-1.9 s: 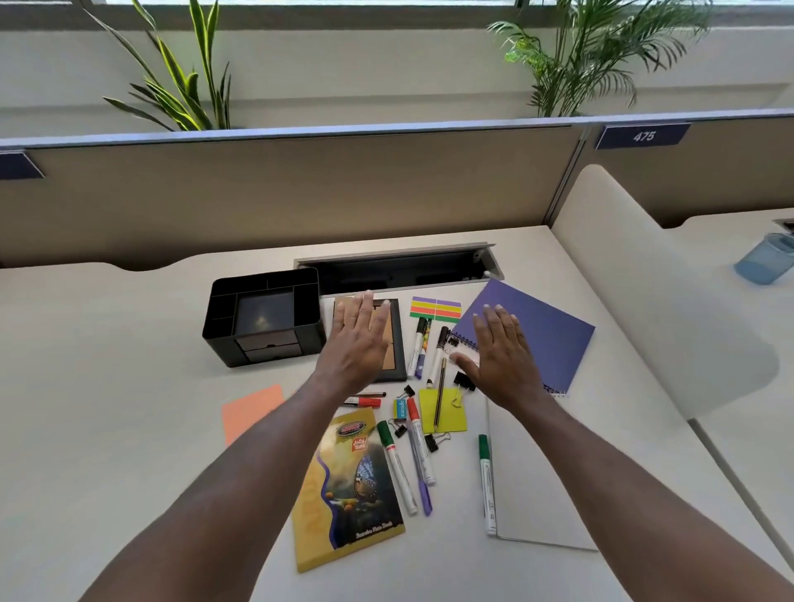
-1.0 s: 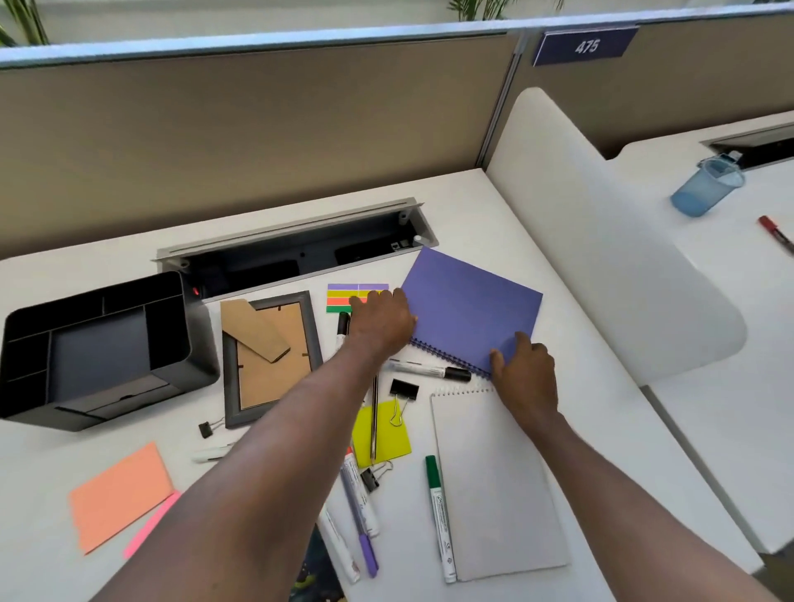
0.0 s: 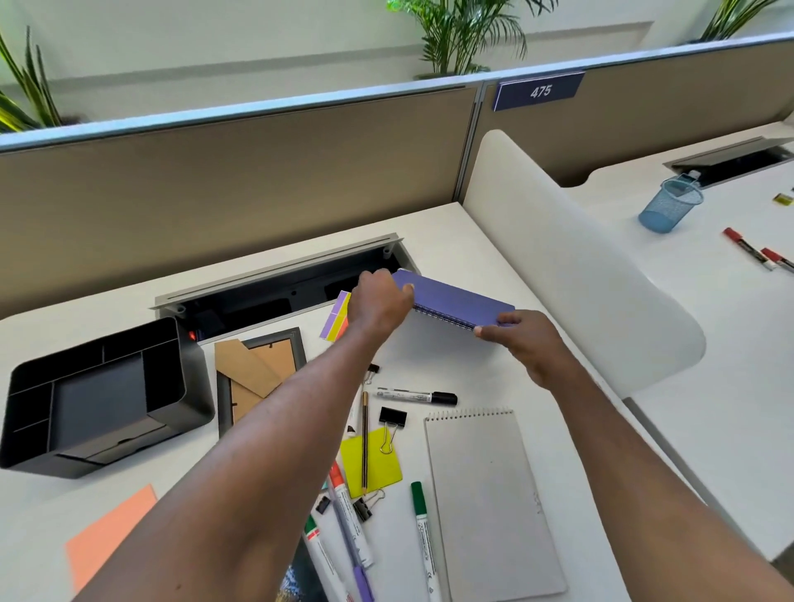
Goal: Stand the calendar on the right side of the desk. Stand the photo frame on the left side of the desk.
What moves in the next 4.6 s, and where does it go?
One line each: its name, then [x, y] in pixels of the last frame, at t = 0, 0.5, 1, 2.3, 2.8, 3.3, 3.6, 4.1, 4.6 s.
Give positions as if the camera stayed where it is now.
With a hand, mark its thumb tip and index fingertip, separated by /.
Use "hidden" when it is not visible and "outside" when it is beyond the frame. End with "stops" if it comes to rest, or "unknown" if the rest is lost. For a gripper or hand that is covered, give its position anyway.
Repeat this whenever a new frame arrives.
blue spiral desk calendar: [453, 302] [472, 295] [480, 267] [485, 276] stops
dark photo frame: [259, 372] [259, 372] [259, 372] [259, 372] [259, 372] [259, 372] [259, 372] [261, 392] [265, 393]
left hand: [404, 284]/[388, 294] [438, 231]/[405, 251] [452, 238]/[415, 237] [450, 291]/[411, 264] [435, 307]/[398, 278] [360, 350]/[325, 326] [277, 395]/[238, 372] [262, 425]/[223, 413] [259, 409]/[224, 420]
right hand: [473, 331]/[491, 326] [513, 272]/[530, 293] [533, 241]/[527, 272] [505, 321]/[530, 305] [502, 338]/[547, 333] [433, 363]/[473, 343] [350, 388]/[385, 354] [294, 418]/[294, 392] [294, 409]/[311, 423]

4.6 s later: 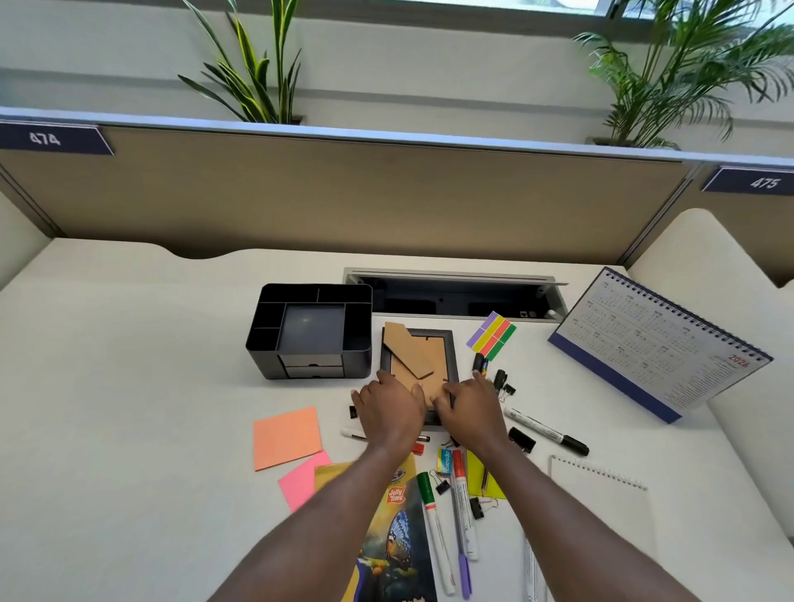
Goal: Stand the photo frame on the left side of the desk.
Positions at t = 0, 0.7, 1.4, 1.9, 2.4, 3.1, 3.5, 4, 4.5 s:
dark photo frame: [418, 372] [437, 369] [433, 402] [309, 413] [170, 412] [136, 353] [149, 344] [163, 344] [161, 342]
left hand: [416, 383]/[382, 380] [405, 341]/[404, 393] [398, 352]/[397, 384] [215, 369]/[235, 400] [12, 385]/[55, 416] outside/[13, 354] [8, 315]/[42, 342] [58, 350]/[81, 372] [39, 347]/[87, 360]
right hand: [442, 394]/[448, 413] [467, 387]/[465, 369] [471, 379]/[475, 374] [332, 394]/[327, 382] [201, 419]/[186, 410] [156, 351]/[148, 341] [162, 342]/[159, 330] [159, 364]/[161, 347] [155, 362]/[151, 343]

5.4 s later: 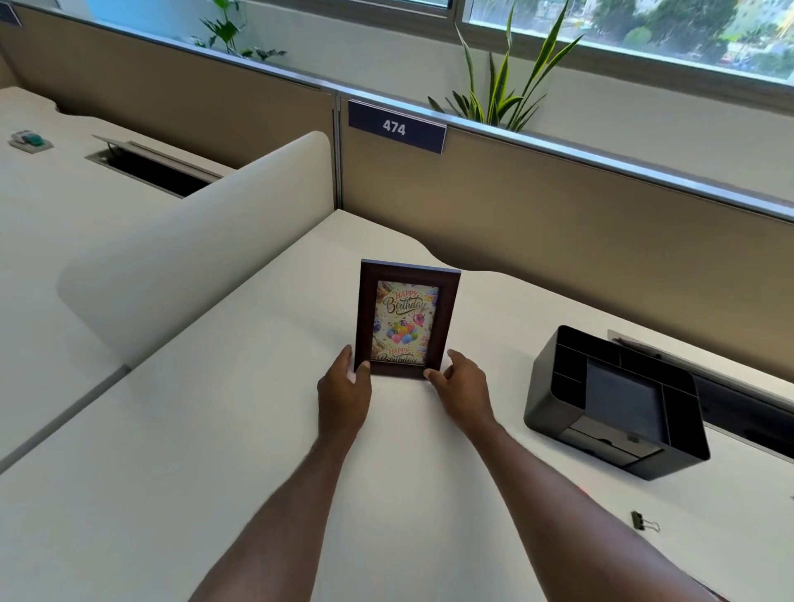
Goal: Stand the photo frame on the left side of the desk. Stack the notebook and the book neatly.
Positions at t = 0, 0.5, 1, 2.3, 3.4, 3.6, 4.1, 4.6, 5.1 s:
grey spiral notepad: outside outside outside outside outside outside outside [477, 573] [430, 519]
left hand: [365, 363]/[354, 349] [438, 440]/[407, 405] [588, 555]/[546, 496] outside outside outside [653, 553]/[654, 552] [437, 474]/[425, 435] [404, 453]/[395, 406]
right hand: [426, 370]/[446, 354] [463, 440]/[482, 408] [610, 550]/[614, 514] outside outside outside outside/[760, 573] [545, 523]/[544, 474] [485, 483]/[483, 466]

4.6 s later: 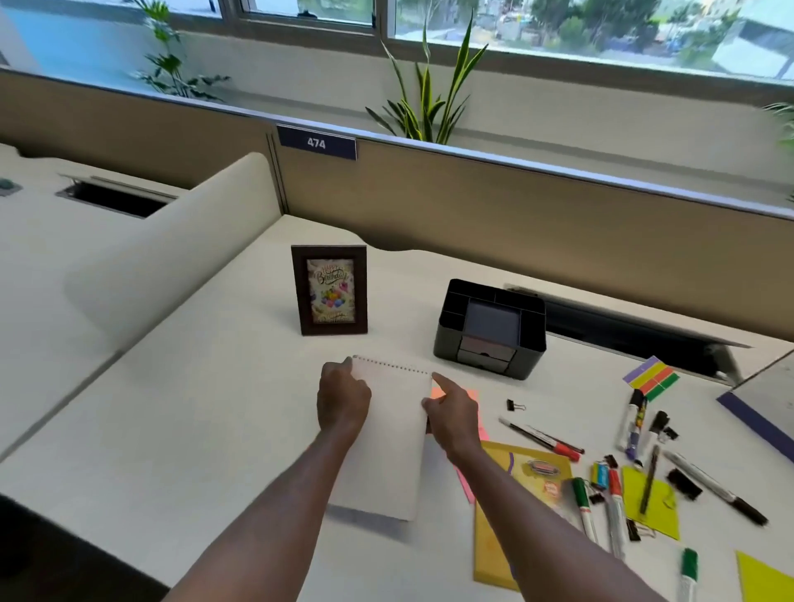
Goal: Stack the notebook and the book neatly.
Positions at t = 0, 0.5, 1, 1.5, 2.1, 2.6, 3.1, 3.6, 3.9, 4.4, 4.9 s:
grey spiral notepad: [382, 437] [354, 415] [354, 416] [335, 466] stops
yellow illustrated book: [521, 509] [521, 509] [521, 509] [521, 509] [532, 520] [529, 513] [477, 463] [368, 417] [358, 416] stops
left hand: [354, 383]/[347, 362] [335, 378]/[328, 349] [366, 380]/[352, 356] [463, 423]/[451, 397] [510, 461]/[482, 445] [490, 440]/[484, 433] [430, 392]/[431, 389] [342, 381]/[344, 383] [327, 386]/[337, 372] [327, 388]/[325, 361] [332, 384]/[330, 363]
right hand: [431, 404]/[433, 376] [395, 391]/[396, 382] [391, 381]/[403, 372] [490, 419]/[511, 409] [563, 481]/[566, 476] [559, 459]/[576, 459] [514, 423]/[514, 427] [411, 397]/[409, 405] [402, 404]/[400, 403] [397, 397]/[392, 406] [392, 406]/[391, 403]

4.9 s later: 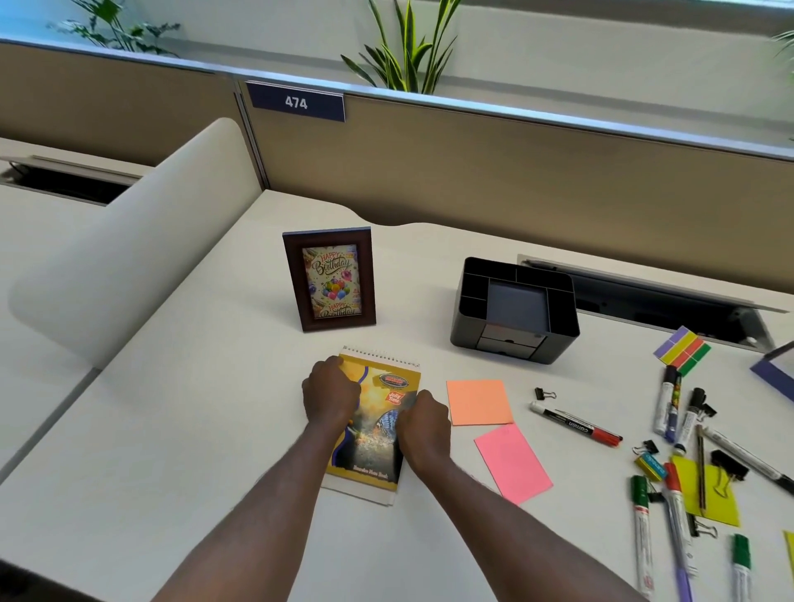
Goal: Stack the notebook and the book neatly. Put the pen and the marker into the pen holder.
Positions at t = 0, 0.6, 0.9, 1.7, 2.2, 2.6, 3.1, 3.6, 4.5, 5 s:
yellow illustrated book: [370, 422] [372, 422] [343, 409] stops
red-capped marker: [577, 425] [577, 425] [577, 425] [570, 423] [613, 427] [577, 252] [567, 296] stops
green-capped marker: [643, 535] [643, 535] [643, 535] [643, 535] [652, 541] [656, 516] [665, 356] [592, 287] [553, 309] [553, 309]
left hand: [345, 387]/[339, 362] [373, 376]/[355, 350] [461, 382]/[444, 354] [605, 453]/[609, 444] [623, 432]/[626, 428] [596, 245]/[587, 233] [569, 275]/[574, 280] [551, 277]/[555, 283] [648, 324]/[646, 303] [681, 368]/[668, 357]
right hand: [415, 408]/[412, 404] [416, 404]/[426, 402] [468, 423]/[483, 408] [652, 470]/[662, 456] [649, 476]/[646, 471] [644, 444]/[649, 439] [685, 316]/[695, 319] [608, 256]/[614, 258] [675, 352]/[680, 341] [731, 400]/[732, 401]

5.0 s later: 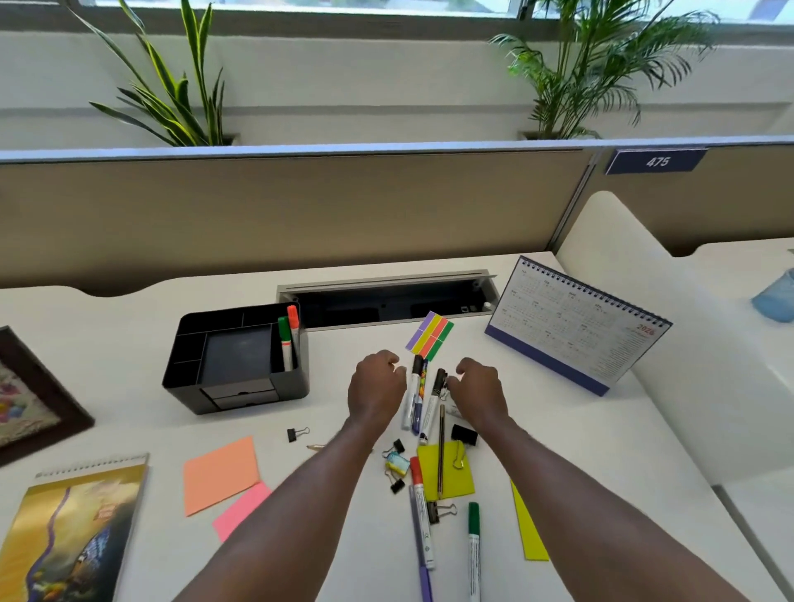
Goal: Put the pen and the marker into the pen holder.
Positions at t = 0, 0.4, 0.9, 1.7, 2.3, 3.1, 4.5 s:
black-capped marker: [412, 390] [414, 387] [403, 351] [265, 315] [267, 328] [271, 344] hidden
black-capped marker: [432, 403] [432, 407] [431, 407] [330, 330] [279, 318] [283, 351] hidden
red-capped marker: [422, 510] [422, 510] [422, 510] [422, 510] [422, 510] [422, 508] [300, 345]
black-capped marker: hidden hidden hidden hidden hidden [452, 397] [438, 387]
left hand: [400, 364]/[395, 355] [422, 364]/[408, 354] [413, 355]/[409, 348] [271, 312]/[264, 287] [247, 327]/[251, 310] [411, 469]/[384, 472] [299, 321]/[293, 331]
right hand: [451, 376]/[457, 374] [435, 373]/[443, 371] [430, 364]/[440, 354] [345, 294]/[347, 292] [281, 306]/[282, 300] [463, 386]/[468, 384] [474, 354]/[489, 354]

